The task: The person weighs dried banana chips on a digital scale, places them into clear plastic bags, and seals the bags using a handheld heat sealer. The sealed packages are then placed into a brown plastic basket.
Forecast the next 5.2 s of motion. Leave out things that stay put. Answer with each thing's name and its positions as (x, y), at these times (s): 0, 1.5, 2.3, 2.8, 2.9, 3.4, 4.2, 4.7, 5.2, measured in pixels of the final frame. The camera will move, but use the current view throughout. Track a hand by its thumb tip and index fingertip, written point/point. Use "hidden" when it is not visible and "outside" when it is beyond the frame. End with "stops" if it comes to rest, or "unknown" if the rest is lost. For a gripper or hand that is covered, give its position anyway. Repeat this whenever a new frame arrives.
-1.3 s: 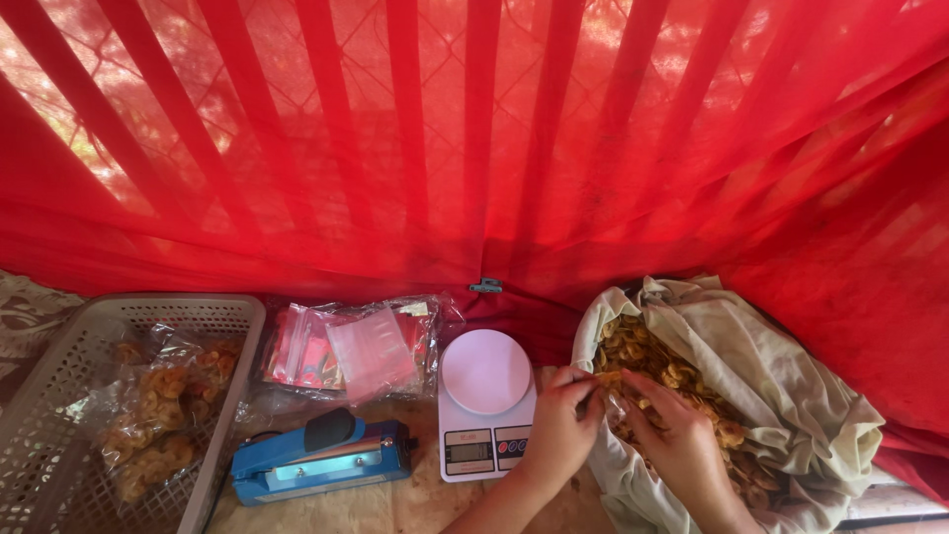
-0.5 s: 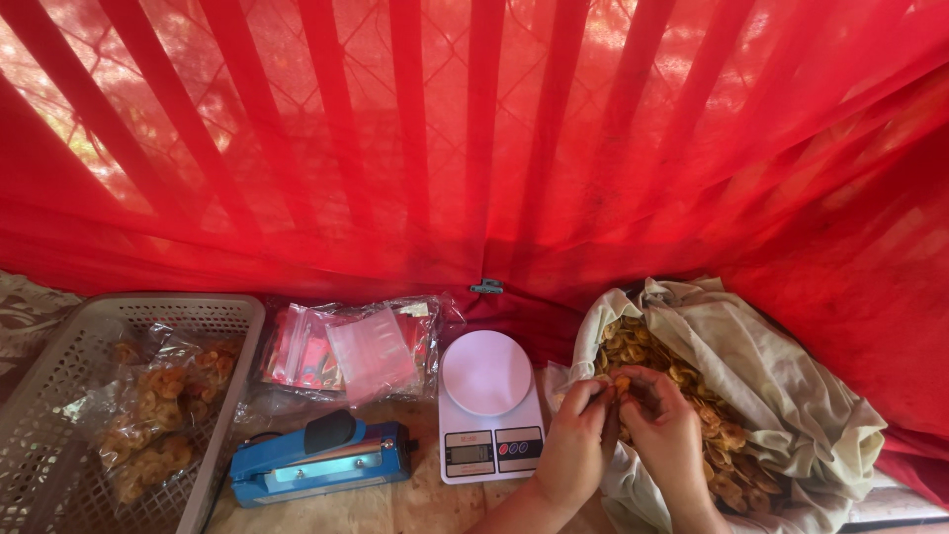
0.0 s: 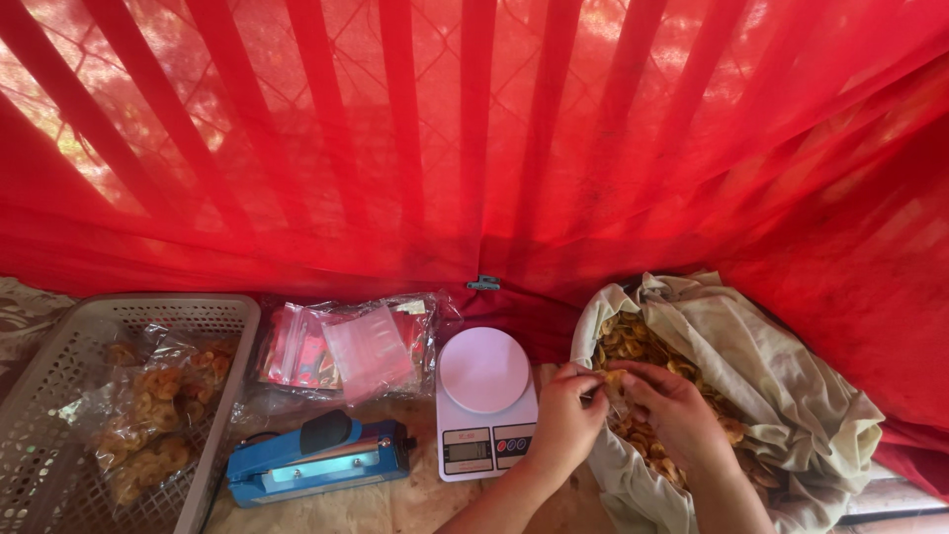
small clear plastic bag: (590, 393) (556, 386) (525, 366) (521, 372) (527, 376) (560, 389) (555, 386) (566, 390) (551, 383)
left hand: (605, 393)/(606, 383) (554, 397)/(553, 359) (514, 373)/(511, 333) (512, 377)/(510, 339) (517, 382)/(516, 343) (561, 407)/(560, 369) (546, 398)/(544, 358) (568, 410)/(561, 369) (542, 394)/(539, 355)
right hand: (632, 378)/(616, 371) (626, 390)/(631, 383) (673, 413)/(684, 394) (694, 422)/(699, 409) (695, 419)/(701, 409) (644, 382)/(650, 374) (690, 403)/(689, 386) (592, 380)/(587, 360) (665, 380)/(671, 364)

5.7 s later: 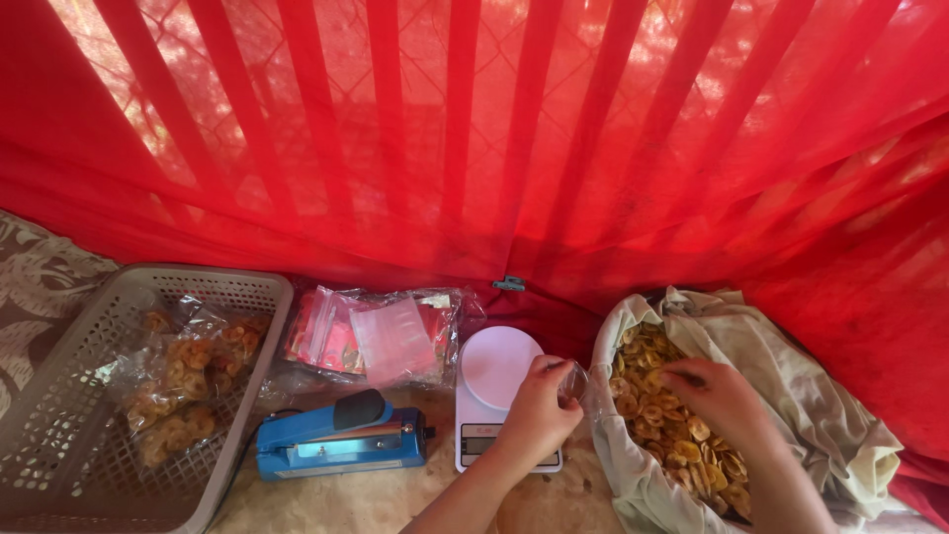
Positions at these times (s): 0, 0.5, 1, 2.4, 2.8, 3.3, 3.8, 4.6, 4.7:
right hand: (664, 381)/(664, 371) (680, 393)/(668, 378) (654, 386)/(654, 375) (671, 423)/(674, 408) (663, 389)/(666, 381) (658, 351)/(656, 346) (661, 343)/(661, 335) (639, 358)/(646, 346) (640, 351)/(646, 343)

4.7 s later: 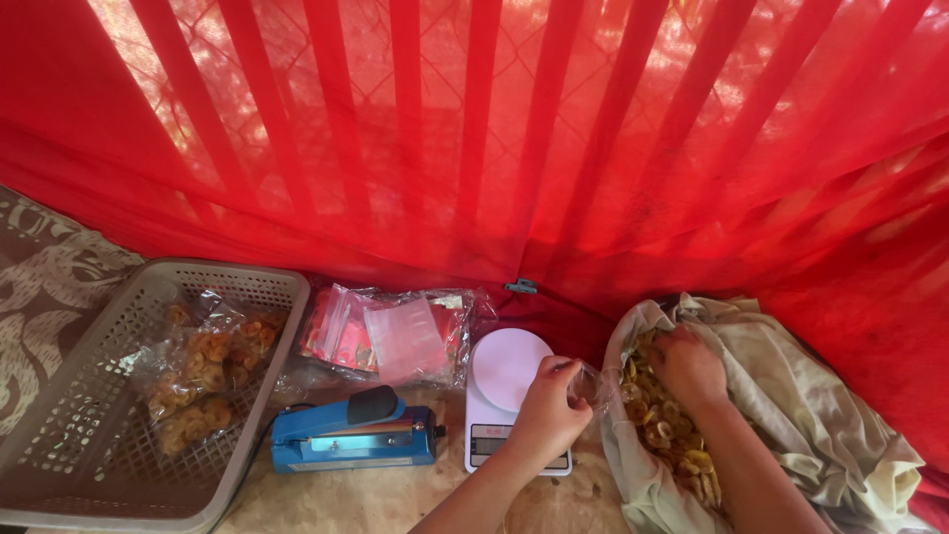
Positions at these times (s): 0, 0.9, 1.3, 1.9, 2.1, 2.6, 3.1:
right hand: (651, 355)/(657, 347) (662, 363)/(664, 354) (626, 354)/(626, 354) (651, 356)/(653, 350) (635, 354)/(634, 351) (672, 367)/(681, 368) (662, 365)/(665, 360)

